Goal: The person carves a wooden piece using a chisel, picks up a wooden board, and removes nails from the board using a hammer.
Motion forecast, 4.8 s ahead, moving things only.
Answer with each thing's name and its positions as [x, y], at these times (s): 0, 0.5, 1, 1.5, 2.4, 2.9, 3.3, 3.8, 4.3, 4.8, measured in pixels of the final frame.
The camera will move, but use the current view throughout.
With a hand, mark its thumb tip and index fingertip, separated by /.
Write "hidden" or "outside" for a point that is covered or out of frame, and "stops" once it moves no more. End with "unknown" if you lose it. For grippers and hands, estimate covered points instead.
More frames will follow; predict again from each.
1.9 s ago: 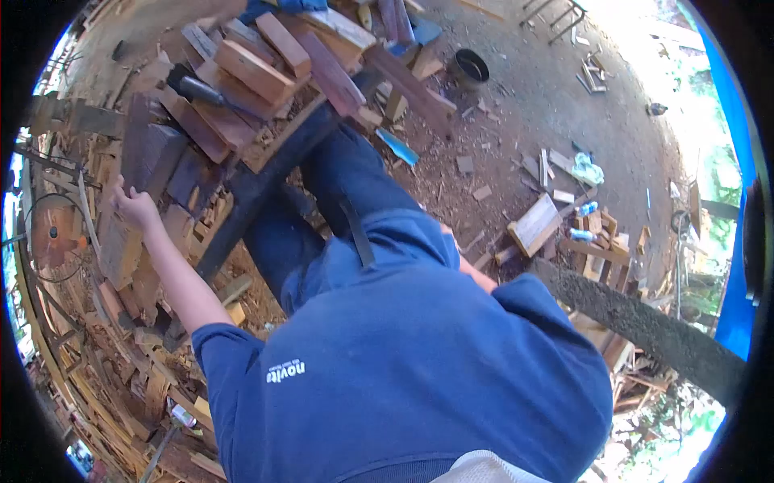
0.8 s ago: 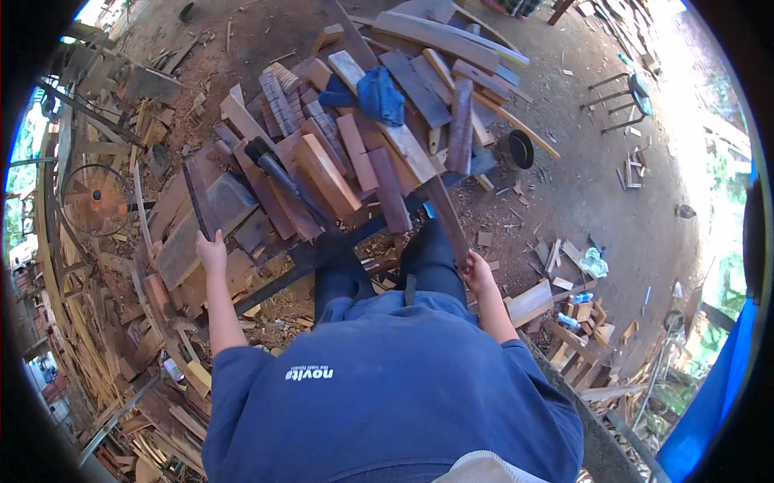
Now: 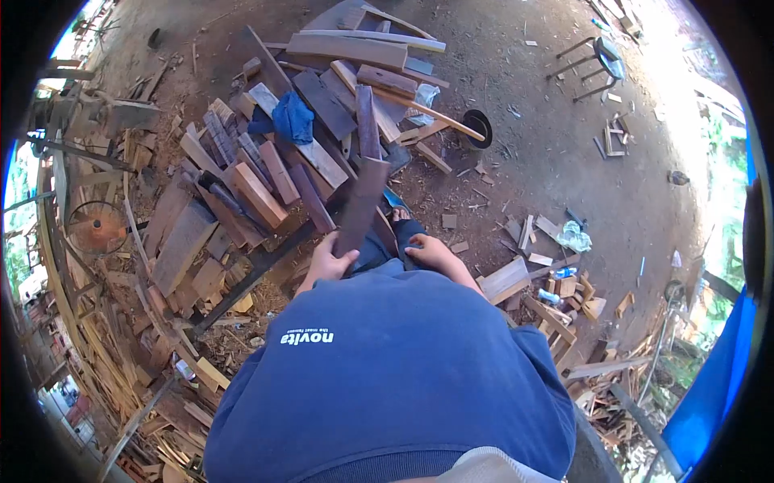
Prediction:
short dark wooden board: [362, 208] [480, 242] [551, 259] [612, 210] [616, 192] [592, 194] [583, 191] stops
claw hammer with blue handle: [574, 219] [574, 219] [574, 219] [574, 219] [574, 219] [577, 222] [580, 222] [583, 211] [589, 216] [592, 222]
left hand: [354, 249]/[343, 234] [447, 260]/[458, 245] [542, 252]/[545, 242] [604, 176]/[610, 171] [619, 189]/[617, 189] [592, 188]/[594, 192] [582, 182]/[584, 182] stops
right hand: [409, 250]/[412, 241] [520, 235]/[514, 219] [571, 267]/[562, 266] [622, 243]/[620, 232] [630, 205]/[628, 203] [581, 213]/[580, 220] [587, 218]/[585, 216] [586, 205]/[583, 207] stops

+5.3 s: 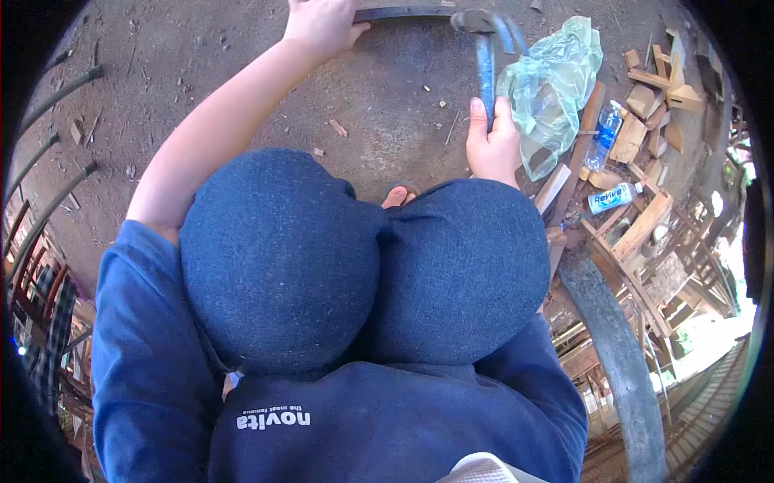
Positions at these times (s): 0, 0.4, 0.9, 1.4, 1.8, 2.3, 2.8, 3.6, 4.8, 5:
short dark wooden board: [397, 13] [384, 13] [385, 16] [376, 13] [373, 11] [385, 14] [387, 25] [355, 63] [384, 19] [374, 23]
claw hammer with blue handle: [485, 65] [446, 49] [439, 49] [431, 53] [416, 47] [469, 33] [492, 65] [413, 67] [466, 51] [490, 45]
left hand: [355, 22]/outside [348, 26]/[341, 13] [348, 24]/[343, 12] [338, 30]/[326, 20] [338, 27]/[329, 18] [336, 27]/[329, 18] [316, 10]/outside outside [364, 38]/[355, 24] [363, 40]/[353, 27]
right hand: [473, 102]/[483, 112] [444, 79]/[458, 86] [441, 86]/[456, 91] [429, 95]/[443, 92] [402, 92]/[419, 85] [433, 80]/[448, 82] [465, 99]/[466, 113] [409, 98]/[409, 109] [457, 88]/[465, 102] [465, 83]/[466, 97]

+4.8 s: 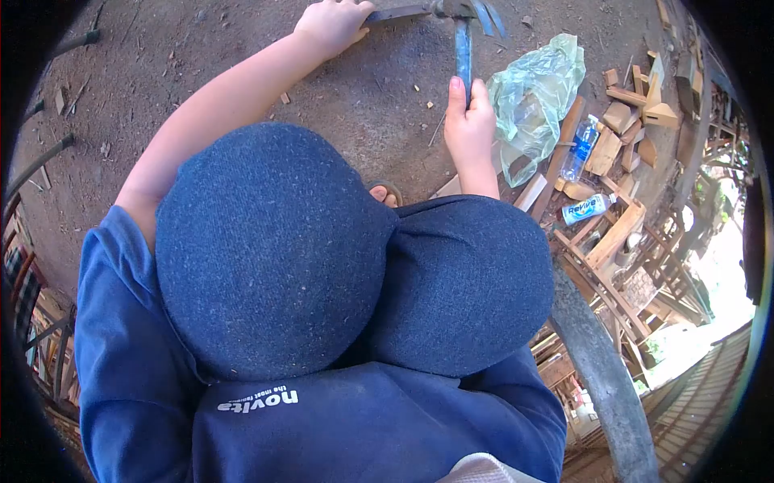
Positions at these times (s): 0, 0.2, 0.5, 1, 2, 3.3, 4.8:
short dark wooden board: [387, 14] [377, 17] [375, 14] [376, 16] [376, 17] [377, 20] [364, 33]
claw hammer with blue handle: [463, 51] [486, 47] [482, 40] [496, 31] [536, 27] [561, 57] [515, 27]
left hand: [365, 30]/[358, 16] [364, 32]/[356, 19] [363, 34]/[354, 20] [362, 31]/[355, 19] [364, 28]/[362, 11] [363, 30]/[356, 13] [315, 59]/[317, 41]
right hand: [455, 81]/[460, 97] [463, 78]/[461, 93] [467, 70]/[471, 84] [473, 63]/[482, 75] [515, 59]/[515, 74] [539, 80]/[521, 95] [490, 68]/[492, 78]

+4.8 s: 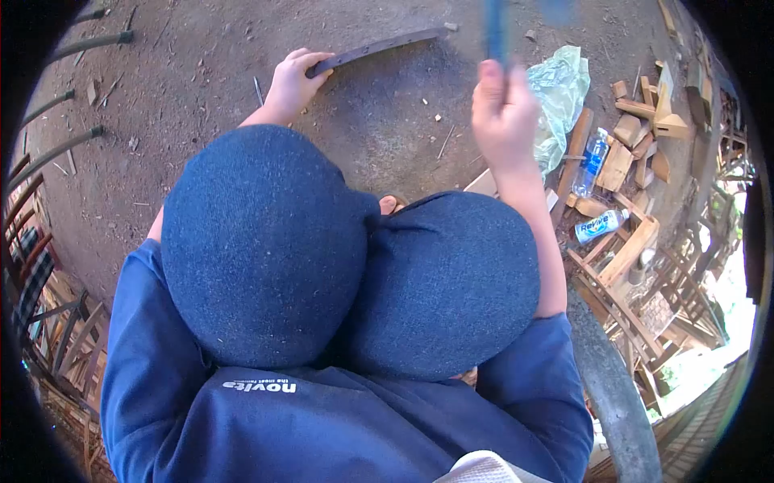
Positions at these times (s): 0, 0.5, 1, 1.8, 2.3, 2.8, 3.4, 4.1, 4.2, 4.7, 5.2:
short dark wooden board: [373, 48] [377, 47] [385, 53] [388, 55] [394, 73] [373, 53] [376, 61] [320, 52] [318, 49] [367, 23] [365, 21]
claw hammer with blue handle: [496, 30] [521, 46] [515, 54] [452, 69] [415, 75] [428, 91] [426, 140] [433, 155] [431, 155] [447, 98] [428, 58]
left hand: [329, 72]/[331, 55] [332, 73]/[333, 56] [341, 79]/[342, 61] [342, 76]/[342, 62] [345, 83]/[348, 68] [347, 79]/[340, 65] [333, 85]/[335, 70] [330, 39]/[291, 9] [313, 34]/[318, 1] [348, 28]/[356, 12] [349, 27]/[352, 14]
right hand: [474, 69]/[481, 80] [461, 94]/[456, 95] [458, 98]/[457, 105] [445, 107]/[453, 118] [417, 113]/[430, 123] [426, 125]/[441, 133] [417, 166]/[430, 175] [428, 181]/[442, 180] [429, 181]/[444, 182] [439, 124]/[445, 137] [429, 77]/[440, 89]

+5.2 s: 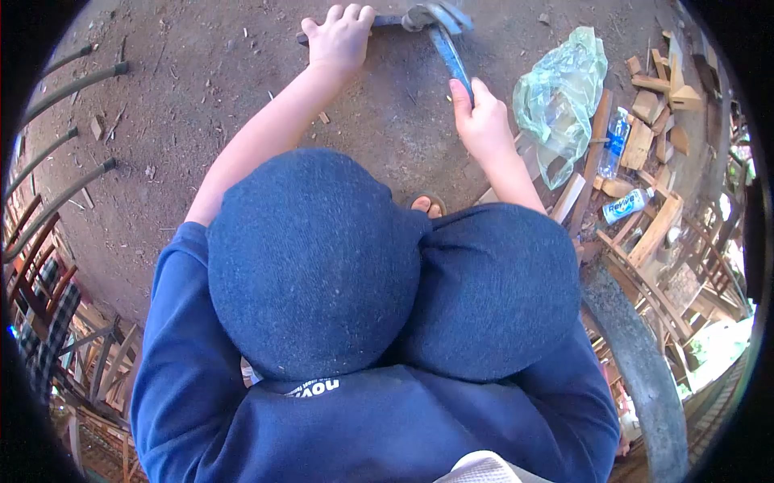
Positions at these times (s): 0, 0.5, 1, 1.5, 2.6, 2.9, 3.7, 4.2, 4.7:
short dark wooden board: [377, 22] [382, 18] [380, 17] [381, 14] [99, 130] hidden hidden hidden hidden
claw hammer with blue handle: [449, 56] [487, 30] [531, 33] [467, 39] [494, 142] stops
left hand: [362, 31]/[363, 16] [362, 29]/[361, 18] [363, 27]/[362, 16] [363, 24]/[362, 14] [77, 153]/[135, 150] unknown
right hand: [457, 80]/[468, 90] [483, 63]/[494, 81] [501, 60]/[504, 75] [471, 62]/[482, 79] [555, 426]/[607, 385] outside unknown

